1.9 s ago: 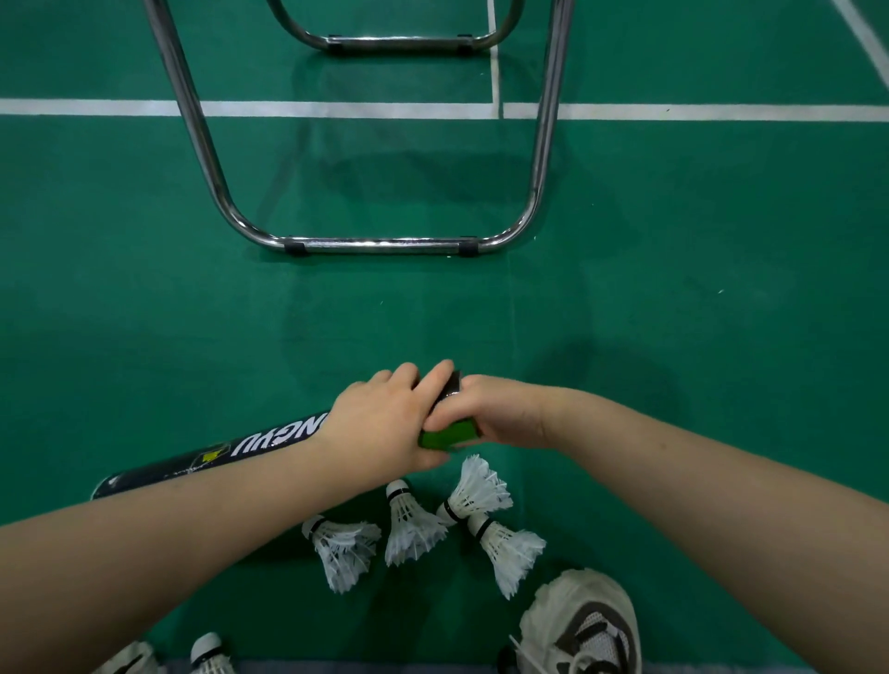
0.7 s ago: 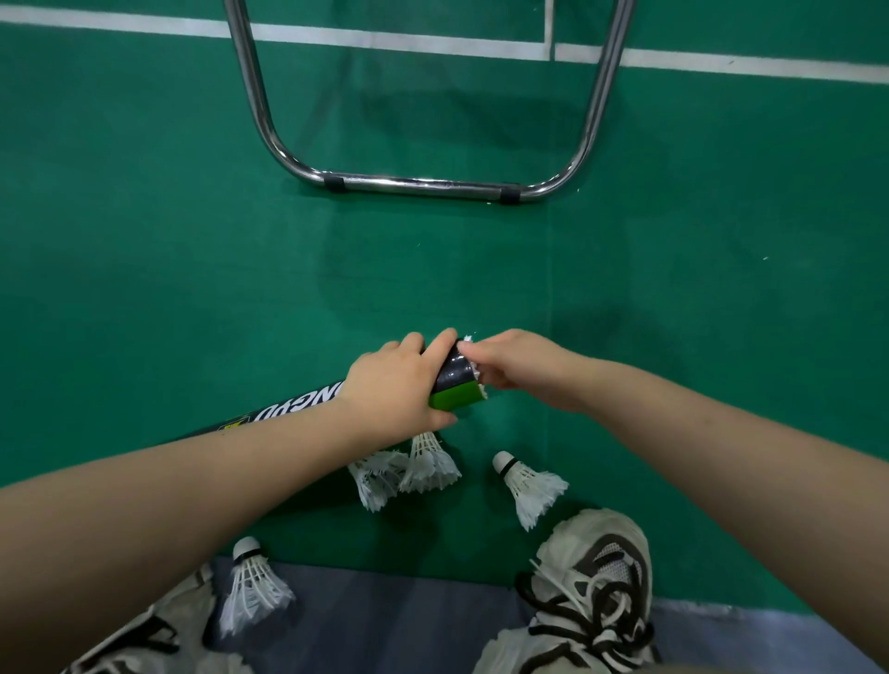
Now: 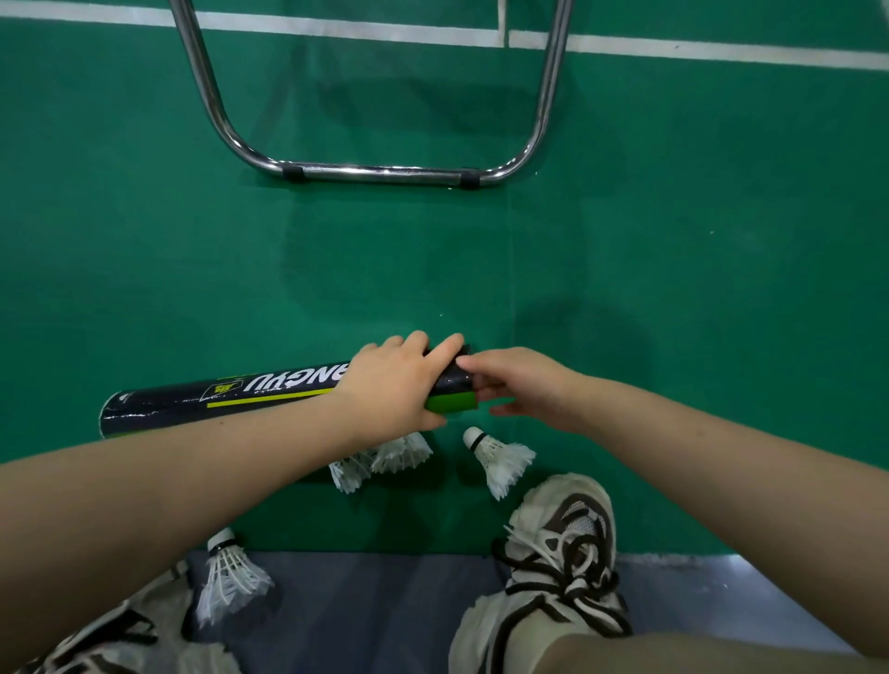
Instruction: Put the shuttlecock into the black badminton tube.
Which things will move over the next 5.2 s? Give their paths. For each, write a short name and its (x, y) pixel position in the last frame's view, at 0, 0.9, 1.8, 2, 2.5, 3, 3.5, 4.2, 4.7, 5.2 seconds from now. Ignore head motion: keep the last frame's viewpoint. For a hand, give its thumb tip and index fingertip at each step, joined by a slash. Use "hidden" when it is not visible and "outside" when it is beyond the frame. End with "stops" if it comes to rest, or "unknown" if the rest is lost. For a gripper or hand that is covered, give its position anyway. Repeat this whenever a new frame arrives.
black and green badminton tube: (292, 388) (294, 395) (243, 402) (192, 393) (138, 416) (126, 417) (151, 409) (139, 394) (98, 411) (83, 409)
white feather shuttlecock: (499, 460) (516, 383) hidden hidden hidden hidden hidden hidden hidden hidden
white feather shuttlecock: (401, 452) (401, 452) (401, 452) (401, 452) (401, 452) (393, 348) (370, 320) hidden hidden hidden
white feather shuttlecock: (349, 471) (349, 471) (349, 471) (349, 471) (349, 471) (349, 471) (349, 471) (349, 471) (348, 440) (342, 292)
left hand: (451, 405)/(461, 321) (452, 418)/(461, 332) (420, 406)/(419, 307) (373, 390)/(367, 298) (319, 403)/(308, 312) (312, 396)/(295, 307) (323, 387)/(299, 295) (313, 380)/(297, 282) (276, 387)/(253, 297) (264, 379)/(235, 291)
right hand: (454, 360)/(450, 376) (515, 386)/(519, 396) (402, 436)/(393, 422) (373, 369)/(361, 357) (351, 439)/(369, 437) (386, 351)/(389, 347) (354, 333)/(376, 308) (290, 411)/(319, 347) (301, 487)/(321, 429) (325, 353)/(322, 292)

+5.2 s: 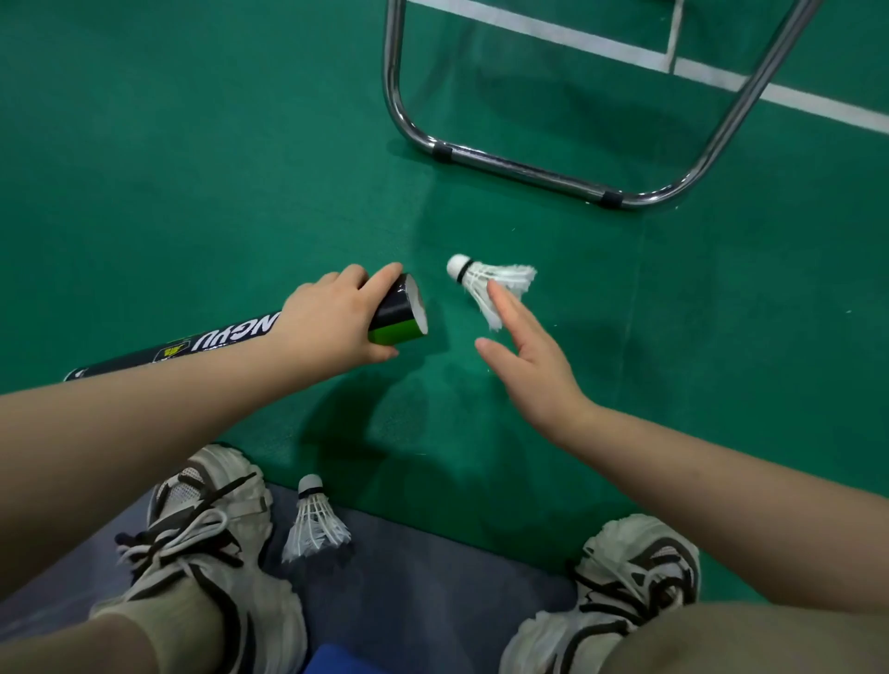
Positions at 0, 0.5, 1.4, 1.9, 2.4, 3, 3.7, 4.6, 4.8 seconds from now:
black and green badminton tube: (247, 333) (277, 329) (309, 332) (268, 308) (201, 310) (182, 346) (165, 333) (214, 294) (421, 248)
white feather shuttlecock: (490, 283) (470, 276) (487, 298) hidden hidden hidden hidden hidden hidden
white feather shuttlecock: (315, 520) (315, 520) (315, 520) (315, 520) (315, 520) (315, 520) (405, 396) (463, 214) (472, 147)
left hand: (402, 348)/(396, 258) (416, 344)/(408, 256) (459, 362)/(469, 259) (431, 343)/(443, 238) (378, 342)/(390, 233) (341, 386)/(357, 291) (331, 355)/(332, 254) (437, 326)/(439, 158) (450, 289)/(449, 78)
right hand: (478, 340)/(486, 280) (490, 328)/(467, 288) (437, 380)/(438, 313) (415, 362)/(408, 314) (352, 380)/(392, 300) (285, 520)/(358, 443) (388, 413)/(422, 385) (378, 215)/(472, 135) (377, 162)/(475, 52)

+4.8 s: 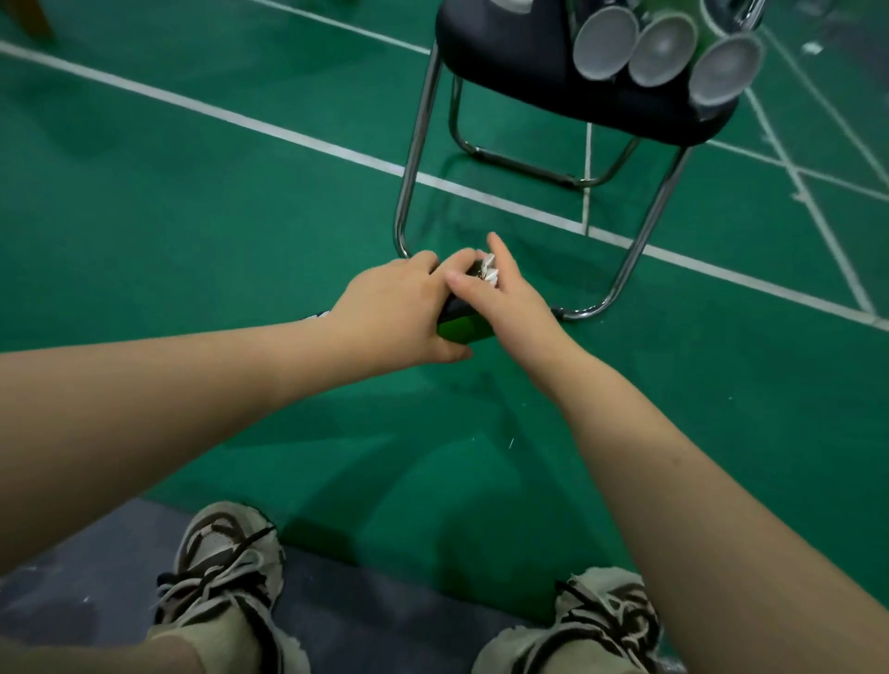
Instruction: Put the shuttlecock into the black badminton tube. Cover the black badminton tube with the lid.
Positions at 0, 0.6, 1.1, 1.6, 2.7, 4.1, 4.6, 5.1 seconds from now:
black and green badminton tube: (458, 320) (341, 277) (358, 313) (382, 237) (412, 125) (414, 35) (413, 150) outside
white feather shuttlecock: (488, 270) (528, 127) hidden hidden hidden hidden hidden hidden
white round tube lid: (511, 4) (511, 4) (511, 4) (511, 4) outside outside outside outside
left hand: (474, 343)/(478, 239) (512, 214)/(501, 97) (493, 273)/(485, 175) (513, 163)/(485, 78) (470, 41)/outside outside (531, 36)/outside (544, 30)/outside
right hand: (446, 273)/(487, 227) (488, 212)/(486, 199) (473, 272)/(464, 250) (492, 90)/(483, 120) (484, 2)/outside outside outside outside

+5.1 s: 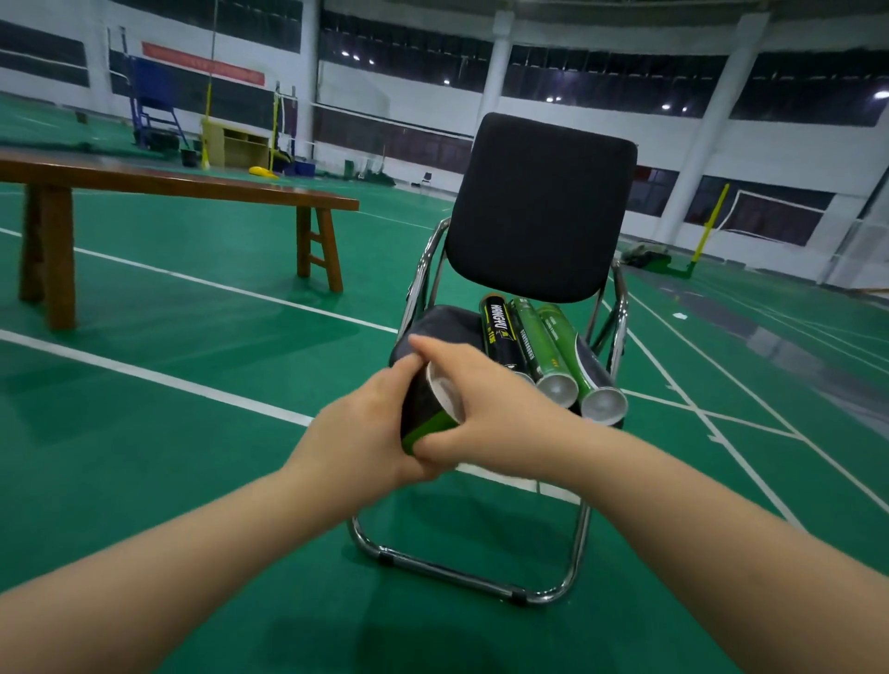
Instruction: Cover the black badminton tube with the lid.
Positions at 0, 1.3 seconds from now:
black and green badminton tube: (421, 417) (487, 335)
white round tube lid: (446, 392) (485, 378)
left hand: (451, 450)/(430, 340) (463, 388)/(486, 333)
right hand: (417, 438)/(401, 322) (470, 389)/(462, 377)

